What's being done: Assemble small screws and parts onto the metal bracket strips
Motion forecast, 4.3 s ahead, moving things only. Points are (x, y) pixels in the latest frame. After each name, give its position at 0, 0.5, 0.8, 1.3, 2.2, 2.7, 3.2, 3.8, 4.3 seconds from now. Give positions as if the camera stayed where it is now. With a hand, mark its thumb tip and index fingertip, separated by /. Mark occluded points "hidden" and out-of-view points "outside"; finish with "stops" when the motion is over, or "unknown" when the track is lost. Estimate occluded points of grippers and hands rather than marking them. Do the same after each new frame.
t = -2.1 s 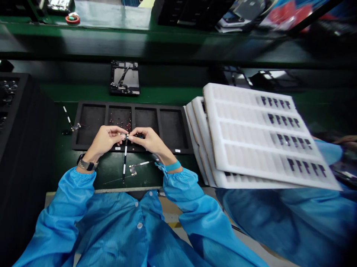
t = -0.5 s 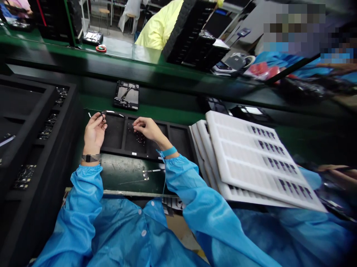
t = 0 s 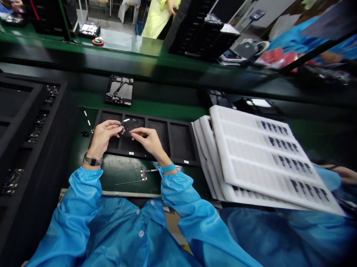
small circuit board with flex strip: (124, 126) (130, 130) (129, 130) (130, 132) (130, 133) (130, 132) (143, 89) hidden hidden
left hand: (123, 128)/(120, 123) (131, 131)/(125, 128) (132, 131)/(125, 128) (132, 132)/(125, 129) (132, 133)/(126, 131) (130, 132)/(125, 130) (144, 92)/(148, 85) (196, 101)/(193, 105) (153, 153)/(153, 155)
right hand: (130, 134)/(129, 134) (130, 137)/(129, 138) (132, 137)/(130, 139) (132, 137)/(130, 139) (131, 137)/(131, 139) (130, 137)/(130, 137) (176, 124)/(172, 124) (194, 118)/(187, 120) (183, 122)/(180, 127)

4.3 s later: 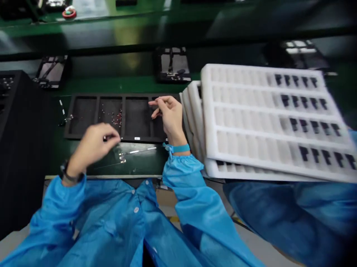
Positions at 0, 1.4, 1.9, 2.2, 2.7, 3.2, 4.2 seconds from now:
small circuit board with flex strip: (126, 156) (102, 129) (111, 124) (111, 129) (110, 128) (111, 130) (113, 134)
left hand: (122, 136)/(122, 137) (99, 134)/(101, 124) (108, 123)/(114, 116) (112, 125)/(113, 123) (109, 123)/(112, 121) (111, 124)/(115, 123) (114, 129)/(117, 129)
right hand: (156, 96)/(157, 102) (118, 116)/(119, 120) (116, 121)/(118, 126) (111, 127)/(117, 132) (112, 128)/(116, 129) (112, 128)/(116, 132) (110, 134)/(118, 137)

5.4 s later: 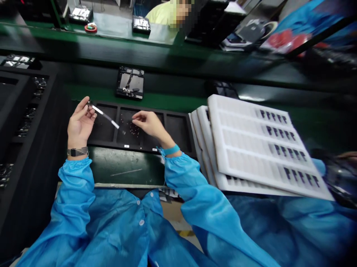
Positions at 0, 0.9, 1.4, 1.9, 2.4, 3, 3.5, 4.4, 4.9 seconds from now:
small circuit board with flex strip: (98, 111) (94, 106) (94, 104) (103, 108) (119, 117) (123, 121) (123, 122) (126, 124) (123, 116)
left hand: (89, 104)/(88, 99) (96, 110)/(92, 103) (97, 110)/(93, 104) (105, 112)/(102, 106) (122, 120)/(118, 117) (127, 124)/(120, 121) (128, 125)/(121, 121) (129, 127)/(123, 123) (122, 119)/(119, 115)
right hand: (133, 121)/(132, 119) (127, 114)/(125, 115) (124, 115)/(123, 117) (128, 123)/(128, 122) (126, 126)/(126, 128) (127, 128)/(126, 131) (127, 129)/(127, 132) (126, 129)/(128, 131) (130, 128)/(132, 127)

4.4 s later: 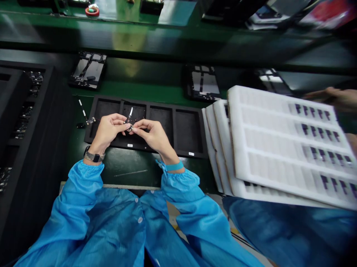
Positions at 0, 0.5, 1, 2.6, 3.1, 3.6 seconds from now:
small circuit board with flex strip: (129, 122) (126, 113) (175, 27) hidden hidden hidden
left hand: (133, 126)/(127, 121) (126, 117)/(122, 112) (167, 54)/(176, 38) unknown
right hand: (129, 128)/(132, 130) (135, 127)/(136, 125) (129, 173)/(129, 173) unknown

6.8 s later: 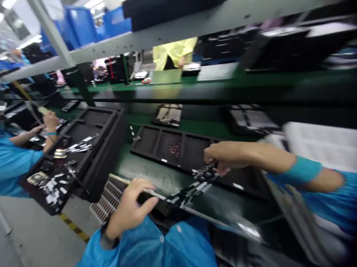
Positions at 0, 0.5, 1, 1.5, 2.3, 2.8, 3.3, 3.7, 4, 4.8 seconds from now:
bundle of flex strips with circuit boards: (195, 184) (192, 172) (195, 177) (195, 178) (189, 176) (197, 166) stops
smaller bunch of flex strips with circuit boards: hidden hidden hidden hidden hidden (168, 137) (151, 167) (154, 172) (158, 170) (151, 171)
left hand: (159, 192)/(157, 181) (203, 190)/(189, 174) (199, 160)/(192, 161) (203, 149)/(195, 146) (196, 147)/(190, 147) (179, 124)/(176, 121) (152, 169)/(160, 164) (165, 176)/(165, 173) (169, 174)/(171, 172) (144, 171)/(145, 168)
right hand: (200, 149)/(209, 151) (182, 145)/(186, 143) (209, 146)/(212, 148) (217, 143)/(212, 143) (215, 144)/(210, 144) (218, 145)/(214, 146) (184, 171)/(183, 173) (315, 183)/(298, 182) outside (157, 141)/(159, 142)

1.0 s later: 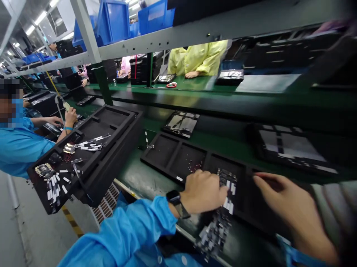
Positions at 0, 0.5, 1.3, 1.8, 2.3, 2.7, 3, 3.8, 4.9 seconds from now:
bundle of flex strips with circuit boards: (222, 211) (228, 215) (217, 208) (229, 201) stops
smaller bunch of flex strips with circuit boards: hidden hidden hidden (197, 154) (165, 183) (167, 189) (172, 187) (163, 186) (165, 186)
left hand: (232, 192)/(221, 189) (240, 179)/(228, 172) (229, 173)/(220, 170) (214, 142)/(211, 136) (165, 186)/(176, 182) (180, 196)/(179, 194) (184, 195)/(188, 193) (155, 184)/(157, 180) (157, 183)/(158, 182)
right hand: (249, 176)/(254, 180) (263, 175)/(254, 173) (259, 175)/(251, 174) (264, 178)/(257, 177) (208, 199)/(205, 201) outside unknown

